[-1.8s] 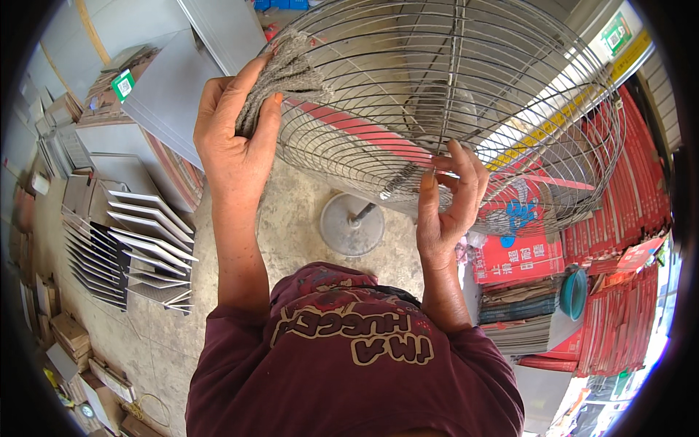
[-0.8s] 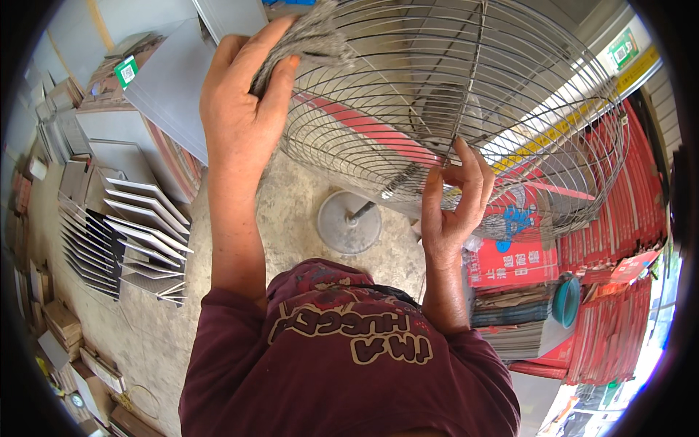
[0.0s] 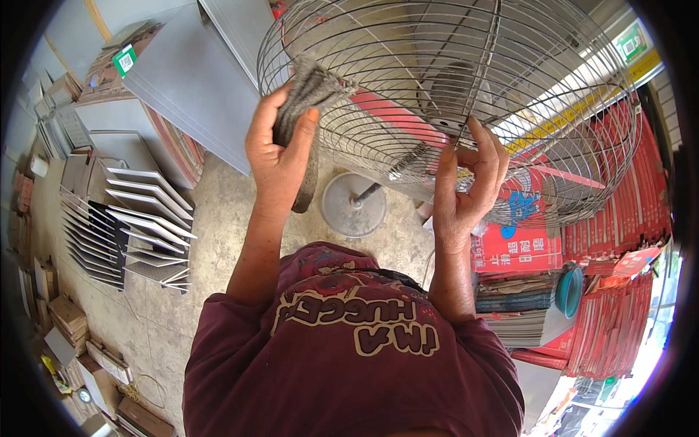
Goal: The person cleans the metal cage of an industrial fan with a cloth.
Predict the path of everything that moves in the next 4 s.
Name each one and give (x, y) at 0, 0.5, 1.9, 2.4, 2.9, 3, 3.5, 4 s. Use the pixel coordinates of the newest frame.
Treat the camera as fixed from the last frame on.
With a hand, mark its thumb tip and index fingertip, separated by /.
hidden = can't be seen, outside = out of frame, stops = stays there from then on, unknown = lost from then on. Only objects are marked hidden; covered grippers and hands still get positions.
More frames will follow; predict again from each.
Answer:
gray cleaning cloth: (303, 122) (308, 138) (323, 161) (330, 170) (339, 163) (338, 167) (337, 175) (347, 167)
left hand: (313, 109)/(297, 86) (307, 99)/(309, 92) (324, 126)/(330, 126) (330, 140)/(343, 136) (340, 143)/(354, 141) (340, 147)/(353, 146) (341, 156)/(353, 151) (357, 150)/(364, 146)
right hand: (451, 153)/(474, 124) (338, 188)/(347, 155) (317, 191)/(332, 187) (328, 185)/(332, 165) (336, 182)/(336, 160) (333, 183)/(333, 164) (334, 187)/(332, 172) (343, 183)/(344, 161)

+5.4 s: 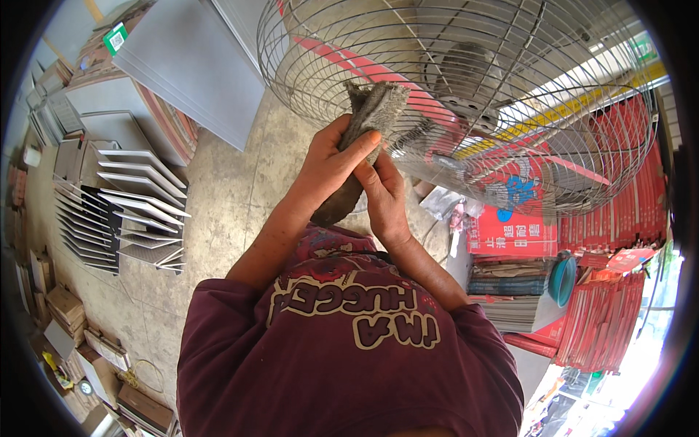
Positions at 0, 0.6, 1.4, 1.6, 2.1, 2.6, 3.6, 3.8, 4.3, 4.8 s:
gray cleaning cloth: (359, 149) (351, 162) (368, 160) (364, 165) (370, 169) (380, 171) (411, 160) (389, 175) stops
left hand: (374, 136)/(376, 129) (368, 140)/(369, 144) (384, 146)/(383, 145) (380, 147)/(377, 151) (389, 152)/(388, 153) (396, 152)/(394, 155) (422, 167)/(420, 154) (403, 159)/(403, 154) (394, 164)/(406, 154) (389, 168)/(404, 158)
right hand: (360, 161)/(356, 142) (358, 162)/(353, 146) (369, 164)/(366, 148) (365, 166)/(361, 152) (374, 169)/(370, 156) (381, 170)/(379, 155) (399, 181)/(400, 163) (394, 176)/(387, 164) (400, 183)/(392, 160) (404, 178)/(408, 163)

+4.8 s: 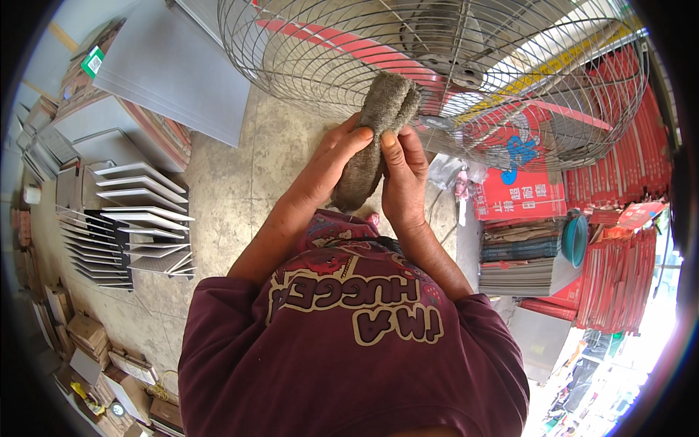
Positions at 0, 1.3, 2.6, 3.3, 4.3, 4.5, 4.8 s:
gray cleaning cloth: (374, 140) (375, 135) (378, 143) (405, 148) (400, 139) (384, 150) (382, 149)
left hand: (367, 130)/(384, 119) (375, 114)/(385, 114) (376, 130)/(381, 119) (413, 135)/(414, 131) (405, 129)/(404, 119) (390, 132)/(390, 126) (386, 134)/(386, 133)
right hand: (386, 140)/(389, 124) (386, 129)/(388, 119) (390, 140)/(384, 135) (423, 143)/(414, 135) (417, 138)/(406, 129) (400, 141)/(391, 135) (397, 141)/(387, 137)

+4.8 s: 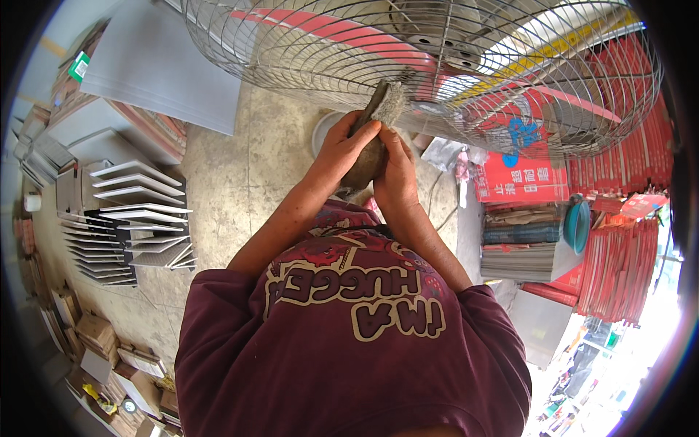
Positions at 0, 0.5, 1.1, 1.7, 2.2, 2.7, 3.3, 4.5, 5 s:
gray cleaning cloth: (371, 138) (394, 130) (362, 126) (380, 133) (351, 110) (361, 123) (361, 114) (348, 102) (339, 110)
left hand: (375, 122)/(376, 120) (401, 121)/(401, 113) (362, 113)/(367, 108) (388, 120)/(388, 114) (348, 105)/(352, 87) (363, 110)/(365, 103) (362, 102)/(365, 89) (350, 101)/(350, 88) (336, 87)/(347, 82)
right hand: (387, 130)/(377, 125) (412, 128)/(401, 119) (376, 120)/(367, 115) (398, 127)/(389, 122) (364, 108)/(357, 101) (376, 115)/(368, 111) (375, 107)/(368, 104) (356, 119)/(370, 95) (346, 128)/(369, 84)

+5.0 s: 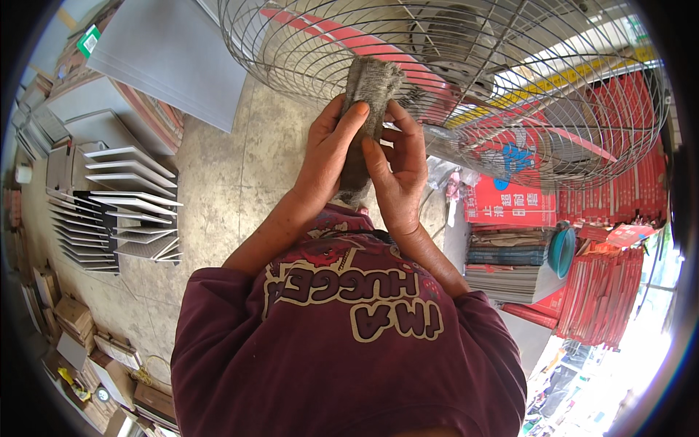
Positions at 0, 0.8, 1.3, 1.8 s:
gray cleaning cloth: (362, 127) (347, 100) (351, 113) (352, 120)
left hand: (362, 105)/(372, 100) (343, 87)/(357, 78) (346, 98)/(359, 95) (350, 104)/(364, 102)
right hand: (365, 146)/(392, 105) (366, 152)/(385, 113) (352, 147)/(373, 118) (359, 141)/(376, 114)

